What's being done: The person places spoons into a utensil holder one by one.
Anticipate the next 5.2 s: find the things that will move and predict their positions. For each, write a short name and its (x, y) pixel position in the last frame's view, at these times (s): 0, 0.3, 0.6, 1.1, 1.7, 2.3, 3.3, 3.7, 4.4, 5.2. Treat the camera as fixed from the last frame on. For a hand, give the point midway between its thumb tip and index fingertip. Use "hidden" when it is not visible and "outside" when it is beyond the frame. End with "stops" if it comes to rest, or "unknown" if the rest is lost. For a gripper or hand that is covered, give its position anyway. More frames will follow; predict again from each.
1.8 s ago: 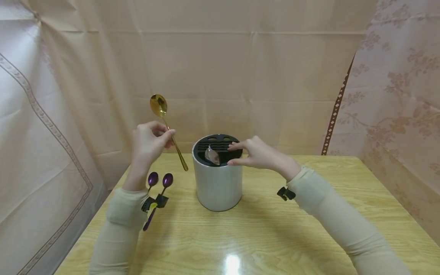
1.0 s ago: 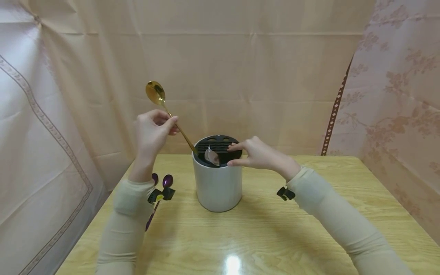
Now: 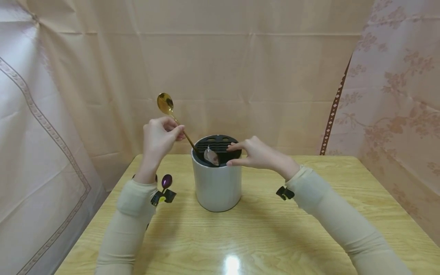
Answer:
gold spoon: (174, 118) (177, 122) (179, 125) (180, 128) (183, 132) (191, 143) stops
left hand: (183, 129) (185, 132) (187, 135) (189, 138) (193, 143) (189, 149) (169, 173) (164, 184) (160, 195) (161, 198)

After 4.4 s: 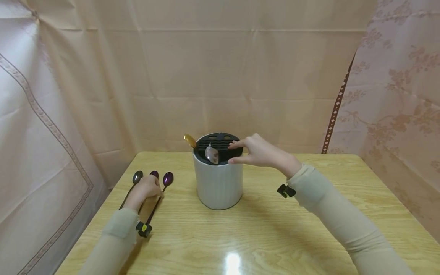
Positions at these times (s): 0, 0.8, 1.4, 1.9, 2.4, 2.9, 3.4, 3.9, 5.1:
purple spoon: (165, 188) (165, 188) (166, 188) (166, 188) (165, 186) (164, 179) (164, 170) (164, 162) (166, 150)
left hand: (162, 193) (162, 195) (163, 196) (164, 197) (164, 195) (162, 188) (165, 180) (166, 172) (168, 159)

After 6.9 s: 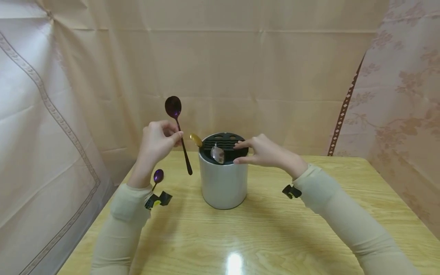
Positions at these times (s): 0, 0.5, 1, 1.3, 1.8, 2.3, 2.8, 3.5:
purple spoon: (177, 122) (178, 111) (180, 105) (185, 107) (191, 112) (192, 116) (197, 119) (203, 126)
left hand: (182, 134) (184, 123) (187, 116) (191, 118) (195, 122) (197, 126) (201, 129) (205, 136)

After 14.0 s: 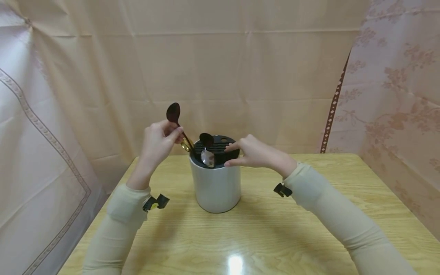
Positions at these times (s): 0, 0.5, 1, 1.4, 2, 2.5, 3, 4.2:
purple spoon: (179, 126) (183, 129) (184, 131) (187, 137) (190, 142) (193, 149) stops
left hand: (183, 131) (187, 134) (189, 137) (192, 142) (194, 148) (180, 146) (159, 153) (131, 177)

